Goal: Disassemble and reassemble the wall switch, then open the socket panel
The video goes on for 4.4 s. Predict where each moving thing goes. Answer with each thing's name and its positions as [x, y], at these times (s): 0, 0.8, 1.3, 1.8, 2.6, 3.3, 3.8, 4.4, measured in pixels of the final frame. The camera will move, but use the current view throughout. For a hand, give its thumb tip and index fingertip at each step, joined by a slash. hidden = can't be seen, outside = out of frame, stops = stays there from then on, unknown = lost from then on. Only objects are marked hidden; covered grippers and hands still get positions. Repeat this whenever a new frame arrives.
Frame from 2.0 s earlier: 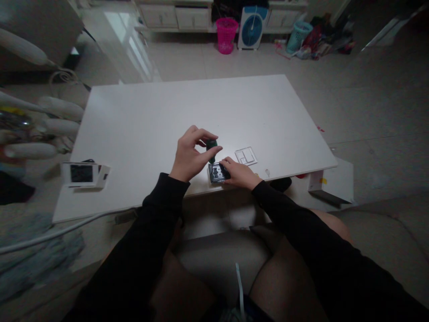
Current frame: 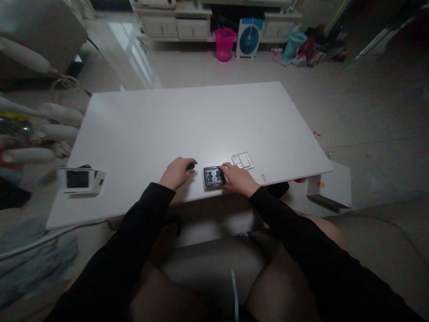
green-handled screwdriver: [189, 166] [172, 177] [175, 173] [186, 168] stops
white switch rocker: [245, 160] [244, 160] [243, 160] [244, 158] [230, 158] [212, 173] [217, 177] [216, 175]
left hand: [193, 170]/[196, 165] [191, 174]/[197, 172] [185, 176]/[191, 174] [186, 181]/[194, 184] [190, 176]/[198, 175] [217, 183]/[218, 166] [218, 184]/[221, 168] [216, 183]/[217, 171]
right hand: [226, 183]/[220, 171] [245, 171]/[241, 168] [242, 172]/[241, 167] [243, 170]/[241, 168] [236, 163]/[233, 162] [219, 180]/[218, 167] [223, 184]/[216, 172] [222, 181]/[217, 172]

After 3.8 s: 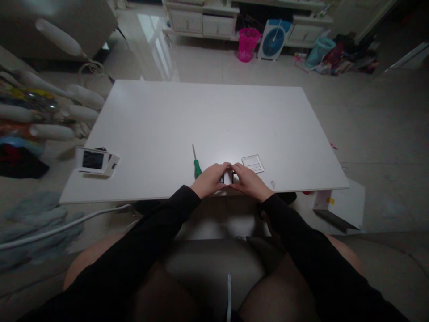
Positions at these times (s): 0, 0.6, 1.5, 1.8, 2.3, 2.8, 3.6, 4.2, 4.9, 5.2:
left hand: [225, 185]/[231, 168] [224, 183]/[226, 171] [225, 182]/[226, 170] [225, 182]/[226, 170] [224, 182]/[225, 170] [225, 182]/[226, 170] [224, 181]/[227, 171] [225, 182]/[225, 171] [218, 185]/[220, 173] [219, 186]/[220, 173]

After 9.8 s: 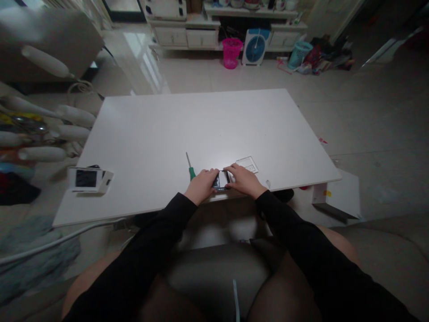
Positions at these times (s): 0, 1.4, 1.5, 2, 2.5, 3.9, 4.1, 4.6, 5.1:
white switch rocker: [249, 167] [226, 164] [224, 166] [220, 170] [221, 173] [220, 179] stops
left hand: [214, 191]/[218, 176] [217, 170]/[217, 166] [218, 170]/[218, 167] [220, 177]/[217, 170] [222, 185]/[220, 164] [218, 188]/[219, 175] stops
right hand: [227, 185]/[225, 171] [234, 165]/[229, 167] [229, 169]/[226, 171] [223, 179]/[220, 163] [224, 182]/[218, 166] [226, 187]/[224, 174] stops

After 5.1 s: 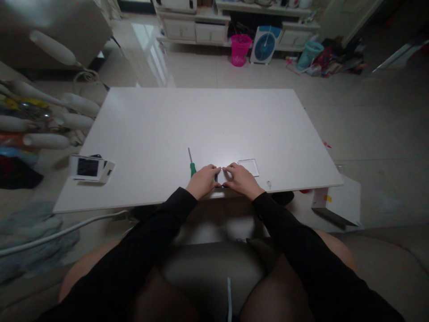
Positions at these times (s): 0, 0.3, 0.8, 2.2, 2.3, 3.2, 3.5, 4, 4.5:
white square switch frame: [249, 168] [249, 168] [249, 168] [249, 168] [249, 168] [247, 167] [247, 165] [243, 160] [248, 154]
left hand: [219, 185]/[222, 170] [219, 185]/[222, 171] [219, 185]/[221, 171] [218, 184]/[221, 175] [218, 184]/[221, 175] [223, 190]/[228, 177] [222, 191]/[228, 178] [221, 198]/[230, 181] [221, 200]/[229, 182]
right hand: [224, 184]/[222, 171] [224, 184]/[222, 171] [225, 184]/[222, 171] [224, 185]/[220, 172] [223, 185]/[220, 173] [240, 176]/[238, 177] [242, 173]/[239, 174] [245, 166]/[238, 165] [250, 159]/[242, 156]

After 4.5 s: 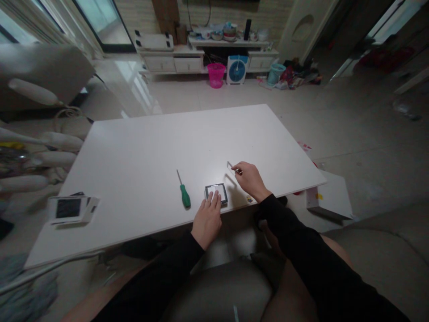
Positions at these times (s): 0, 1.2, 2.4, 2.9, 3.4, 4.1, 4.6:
white square switch frame: [234, 169] [212, 176] [211, 192] [220, 186] [216, 194] stops
left hand: [216, 217]/[221, 197] [208, 183]/[203, 179] [207, 179]/[205, 179] [203, 186]/[204, 177] [213, 210]/[214, 187] [211, 209]/[209, 192] [209, 212]/[209, 194]
right hand: [237, 172]/[230, 170] [222, 179]/[225, 170] [211, 199]/[211, 178] [219, 198]/[214, 179] [222, 203]/[210, 189] [225, 204]/[218, 190] [225, 206]/[218, 192]

